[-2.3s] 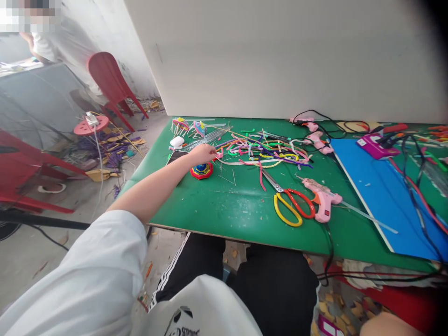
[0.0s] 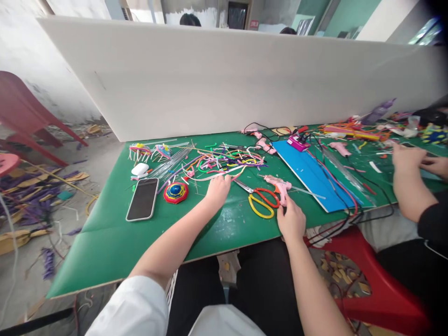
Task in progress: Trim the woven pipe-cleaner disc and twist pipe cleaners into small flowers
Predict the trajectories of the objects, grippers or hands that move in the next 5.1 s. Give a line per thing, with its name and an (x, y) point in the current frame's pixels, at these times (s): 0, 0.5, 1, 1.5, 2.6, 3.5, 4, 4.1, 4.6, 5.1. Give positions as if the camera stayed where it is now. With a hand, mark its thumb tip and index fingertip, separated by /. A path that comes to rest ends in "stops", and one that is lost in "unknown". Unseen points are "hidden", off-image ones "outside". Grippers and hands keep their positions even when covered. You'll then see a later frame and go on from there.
pink pipe cleaner: (228, 179) (169, 189) (174, 191) (194, 182) (207, 187) (197, 195) (200, 191) (204, 189) (206, 186) (203, 192)
left hand: (225, 184)/(227, 179) (162, 194)/(168, 190) (163, 195)/(169, 192) (186, 185)/(190, 181) (195, 189)/(197, 189) (185, 181)/(185, 174) (187, 183)/(188, 176) (189, 183)/(191, 177) (193, 185)/(195, 181) (192, 188)/(196, 185)
right hand: (282, 206)/(286, 195) (282, 207)/(285, 195) (283, 208)/(287, 195) (192, 209)/(197, 194) (220, 186)/(216, 183) (211, 200)/(208, 203) (217, 193)/(215, 196) (220, 189)/(217, 192) (222, 182)/(221, 185) (216, 188)/(215, 193)

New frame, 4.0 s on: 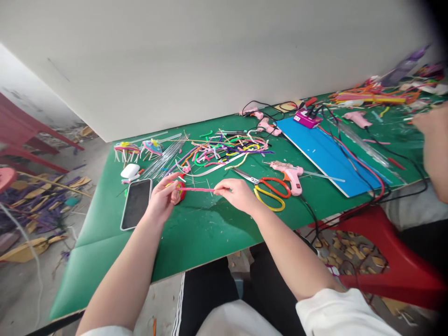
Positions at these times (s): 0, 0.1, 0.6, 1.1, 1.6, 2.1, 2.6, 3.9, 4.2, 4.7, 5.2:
pink pipe cleaner: (198, 189) (203, 187) (204, 183) (201, 190) (209, 191) (203, 191) (205, 193) (207, 196) stops
left hand: (181, 183)/(182, 174) (184, 183)/(185, 175) (188, 185)/(191, 179) (188, 189)/(191, 184) (205, 201)/(206, 203) (200, 197)/(202, 196) (204, 198)/(207, 191) (205, 198)/(206, 196) stops
right hand: (217, 191)/(215, 194) (220, 187)/(217, 190) (222, 178)/(221, 181) (215, 186)/(215, 191) (216, 182)/(216, 187) (208, 191)/(209, 194) (205, 198)/(205, 202) (211, 193)/(209, 200) stops

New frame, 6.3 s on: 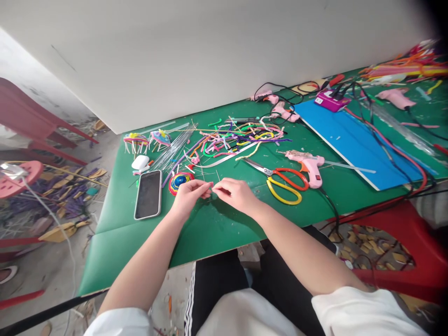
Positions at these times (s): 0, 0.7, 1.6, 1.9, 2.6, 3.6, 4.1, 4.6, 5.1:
right hand: (216, 190)/(214, 192) (218, 186)/(218, 189) (217, 187)/(216, 191) (214, 187)/(215, 185) (214, 191)/(210, 190) (216, 186)/(210, 183) stops

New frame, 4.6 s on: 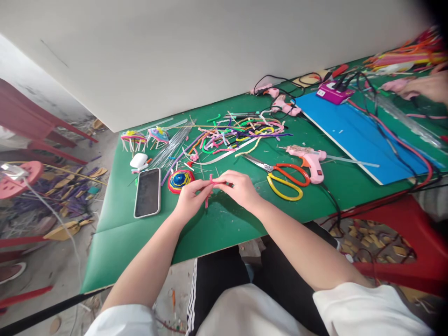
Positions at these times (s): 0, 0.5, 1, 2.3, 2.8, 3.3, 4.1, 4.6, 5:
left hand: (213, 187)/(216, 186) (210, 185)/(214, 182) (211, 187)/(214, 185) (212, 189)/(214, 181) (202, 181)/(207, 175) (210, 189)/(213, 185) (212, 184)/(212, 186) (212, 183)/(212, 187) (213, 184)/(214, 190)

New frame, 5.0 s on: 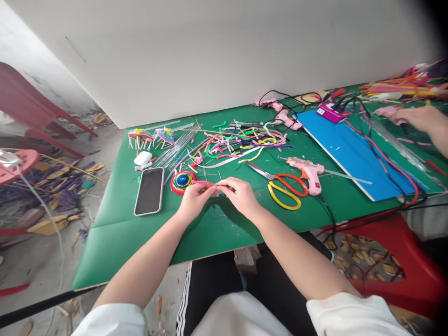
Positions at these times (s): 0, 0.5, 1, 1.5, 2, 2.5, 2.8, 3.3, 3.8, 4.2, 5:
left hand: (217, 187)/(217, 193) (213, 191)/(220, 188) (212, 189)/(218, 187) (215, 188)/(213, 182) (216, 188)/(215, 187) (219, 192)/(219, 186) (217, 191)/(215, 181) (217, 189)/(212, 183) (214, 188)/(211, 184) (213, 186)/(212, 182) (216, 189)/(216, 186)

